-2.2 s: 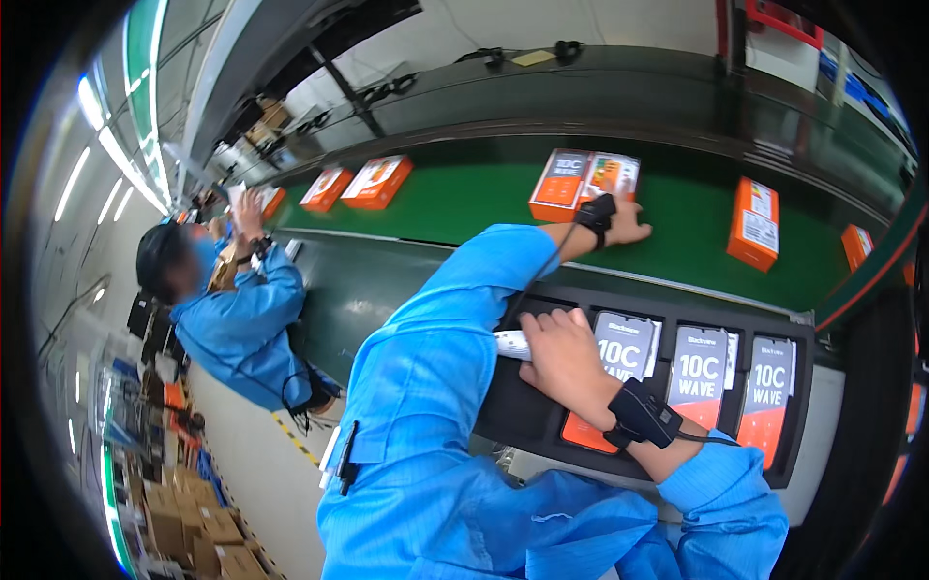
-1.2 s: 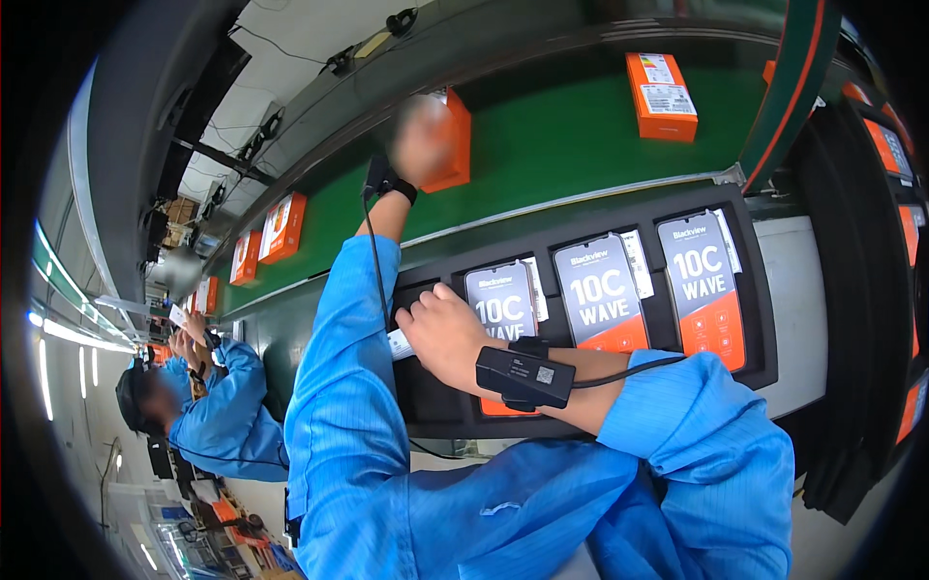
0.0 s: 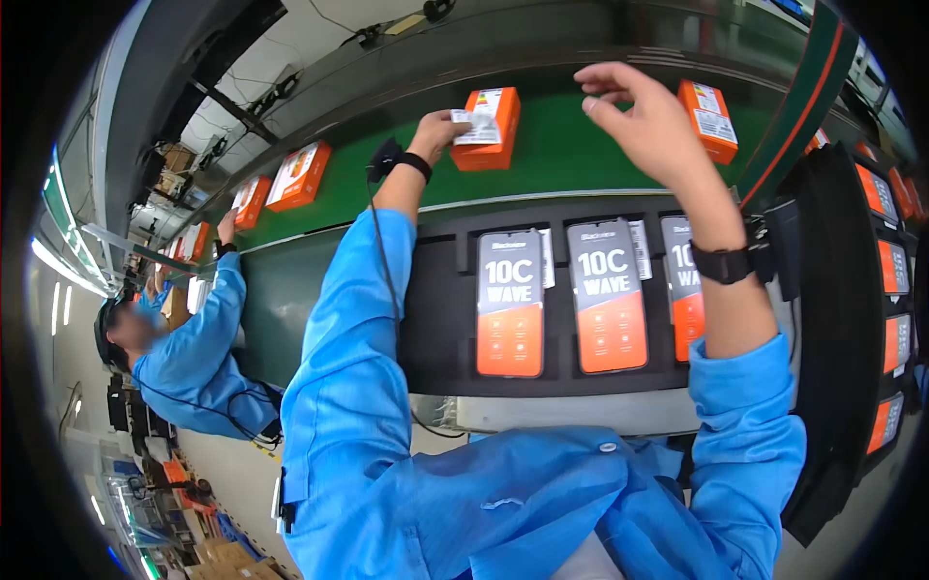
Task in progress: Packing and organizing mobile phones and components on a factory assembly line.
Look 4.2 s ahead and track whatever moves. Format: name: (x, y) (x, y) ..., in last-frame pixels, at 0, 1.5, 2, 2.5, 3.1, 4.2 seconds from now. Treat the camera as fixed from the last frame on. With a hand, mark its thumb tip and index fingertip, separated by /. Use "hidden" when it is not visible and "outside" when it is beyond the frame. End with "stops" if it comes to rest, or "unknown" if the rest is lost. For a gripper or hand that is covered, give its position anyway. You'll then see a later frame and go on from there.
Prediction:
orange phone box: (299, 177) (299, 177) (299, 177) (299, 177) (299, 177) (351, 161)
10C Wave smartphone: (509, 303) (551, 304) (480, 301) (445, 314) (288, 166) (316, 171)
white barcode label: (475, 126) (559, 132) stops
white barcode label: (547, 258) hidden hidden hidden (431, 333) (384, 312)
left hand: (470, 119)/(464, 111) (529, 290)/(529, 273) (465, 286)/(467, 264) (442, 308)/(440, 286) (277, 163)/(282, 154) (366, 157)/(348, 150)

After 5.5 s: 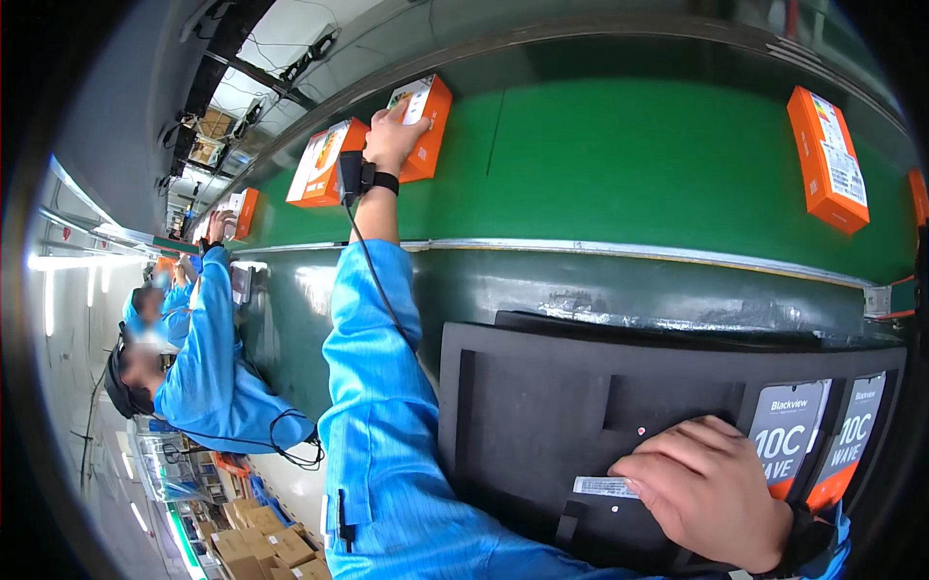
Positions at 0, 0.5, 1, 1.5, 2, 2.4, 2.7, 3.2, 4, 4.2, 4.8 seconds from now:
orange phone box: (420, 128) (652, 113) stops
10C Wave smartphone: (784, 439) (784, 439) (784, 439) (784, 439) (784, 439) (675, 417) (649, 393) (524, 253) (343, 86) (374, 112) (356, 125)
white barcode label: (607, 487) (582, 439) (566, 152) (470, 126) (577, 111) (655, 109) stops
white barcode label: (820, 413) (820, 413) (820, 413) (820, 413) (820, 413) (820, 413) (820, 413) (654, 329) (683, 440) (649, 502) hidden
left hand: (426, 123)/(402, 100) (348, 127)/(362, 122) (538, 181)/(534, 176) (452, 101)/(465, 111) (618, 476)/(636, 442) (662, 428)/(675, 419) (570, 372)/(619, 347) (451, 227)/(494, 215) (319, 88)/(336, 70) (314, 128)/(320, 120) (343, 110)/(349, 106)
right hand: (633, 487)/(628, 473) (592, 467)/(587, 454) (706, 321)/(731, 252) (750, 274)/(778, 202) (735, 253)/(734, 230) (829, 218)/(808, 200) (847, 263)/(831, 256) (718, 386)/(723, 356) (725, 517)/(737, 492) (673, 564)/(678, 548) (655, 530)/(653, 527)

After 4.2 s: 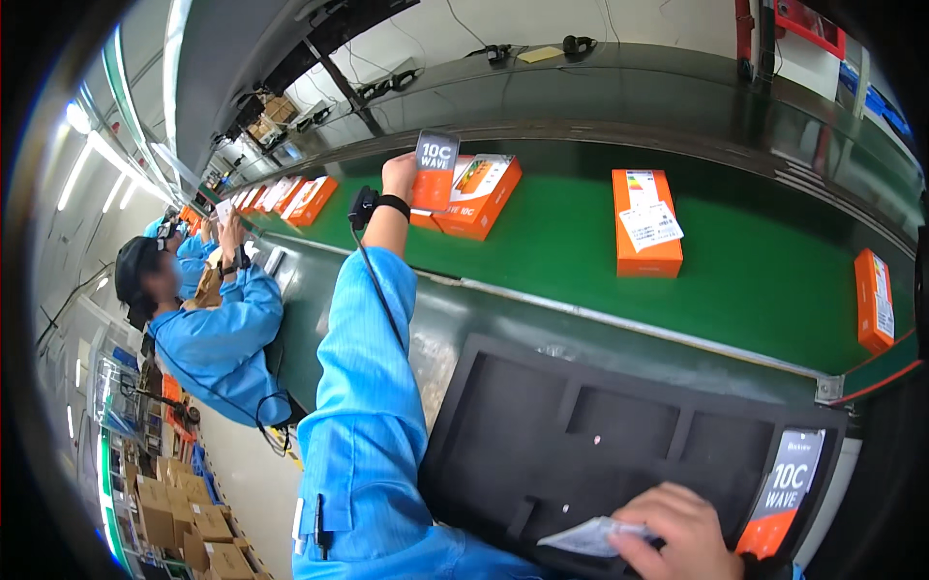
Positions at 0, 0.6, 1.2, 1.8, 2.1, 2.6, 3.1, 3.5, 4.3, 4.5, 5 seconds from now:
orange phone box: (476, 194) (476, 194) (473, 179) (435, 152) (424, 184) (423, 192) (451, 195) (554, 262) stops
10C Wave smartphone: (434, 171) (411, 175) (420, 189) hidden hidden hidden hidden hidden hidden hidden hidden
white barcode label: (592, 538) hidden hidden hidden (458, 464) (433, 452) hidden hidden (435, 141) (467, 195) (518, 291)
left hand: (379, 165)/(385, 159) (404, 157)/(409, 155) (506, 209)/(488, 174) (448, 171)/(445, 136) (428, 177)/(426, 151) (439, 183)/(436, 157) (440, 181)/(450, 173) (401, 214)/(417, 199) (417, 148)/(418, 143) (453, 189)/(452, 179) (623, 497)/(642, 472)
right hand: (614, 543)/(618, 528) (601, 502)/(599, 498) unknown

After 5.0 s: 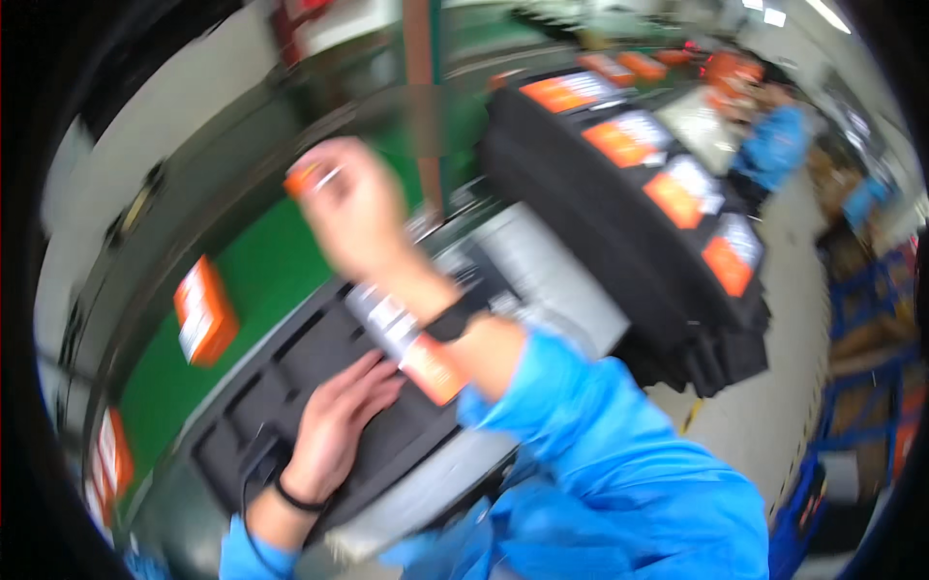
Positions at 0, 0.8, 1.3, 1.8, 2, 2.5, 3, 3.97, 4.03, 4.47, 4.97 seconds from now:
10C Wave smartphone: (408, 345) (441, 296) (279, 330) (288, 360) (295, 353) (288, 355) (280, 375) (274, 382) stops
white barcode label: (387, 286) (387, 286) (410, 296) (426, 311) (451, 297) hidden hidden hidden hidden hidden hidden
left hand: (364, 370)/(380, 351) (411, 302)/(416, 289) (237, 323)/(251, 308) (242, 349)/(261, 330) (253, 340)/(270, 317) (252, 344)/(266, 319) (236, 374)/(251, 352) stops
right hand: (318, 178)/(311, 171) (525, 221)/(515, 214) (448, 289)/(421, 261) (471, 298)/(442, 269) (496, 287)/(461, 255) unknown

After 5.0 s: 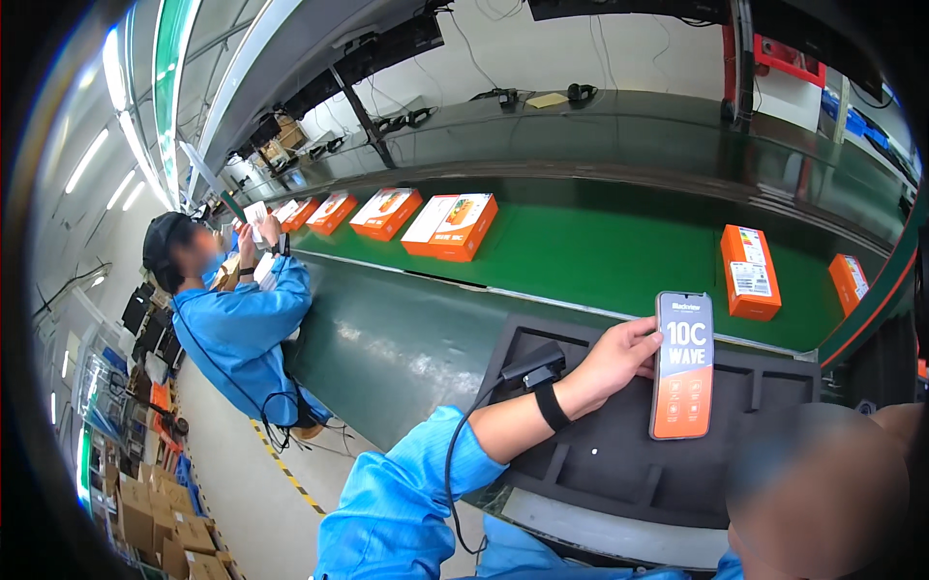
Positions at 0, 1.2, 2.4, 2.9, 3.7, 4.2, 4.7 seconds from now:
orange phone box: (453, 226) (453, 226) (511, 224) (524, 216) (497, 231) (592, 272) (592, 272)
10C Wave smartphone: (682, 365) (561, 254) (477, 207) (477, 207) hidden hidden hidden
white barcode label: hidden (742, 366) (601, 443) (577, 445) (556, 455) (561, 391) (568, 239)
left hand: (660, 333)/(677, 326) (523, 223)/(553, 219) (502, 227)/(481, 212) (525, 235)/(522, 203) (487, 236)/(486, 212) (474, 211)/(477, 210) (551, 243)/(551, 245)

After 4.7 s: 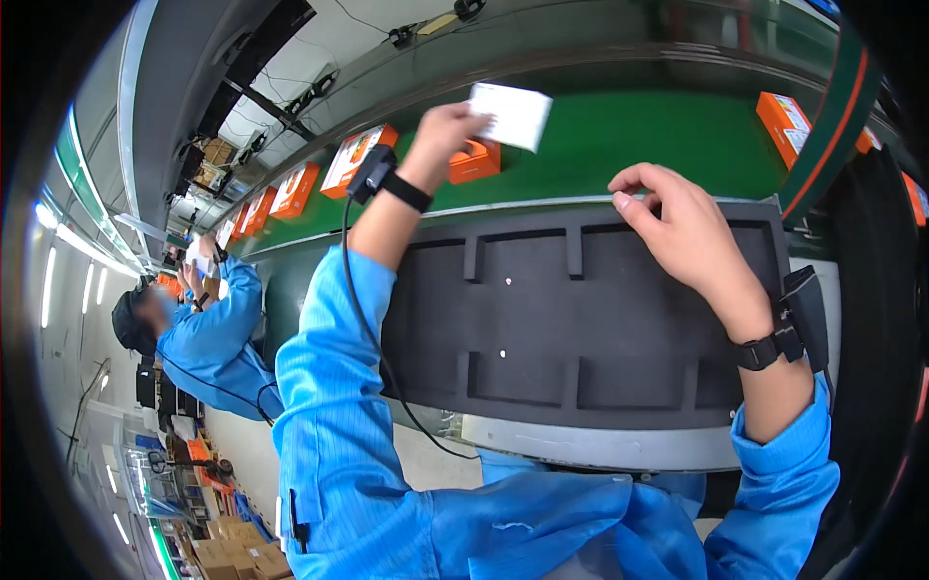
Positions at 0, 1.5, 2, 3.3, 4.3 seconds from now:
orange phone box: (357, 159) (357, 159) (357, 159) (357, 159) (479, 126)
10C Wave smartphone: hidden (448, 328) (448, 328) (351, 231) (418, 134)
white barcode label: (509, 115) (551, 131) stops
white barcode label: hidden (478, 295) (478, 295) (444, 292) (432, 299)
black foam tray: (573, 316) (712, 510) hidden hidden hidden
left hand: (492, 126)/(493, 129) (441, 159)/(456, 142) (437, 336)/(428, 296) (330, 236)/(347, 226) (509, 139)/(473, 115)
right hand: (622, 207)/(626, 198) (660, 550)/(675, 546) (669, 530)/(665, 521) (474, 301)/(480, 266) (461, 322)/(463, 286)

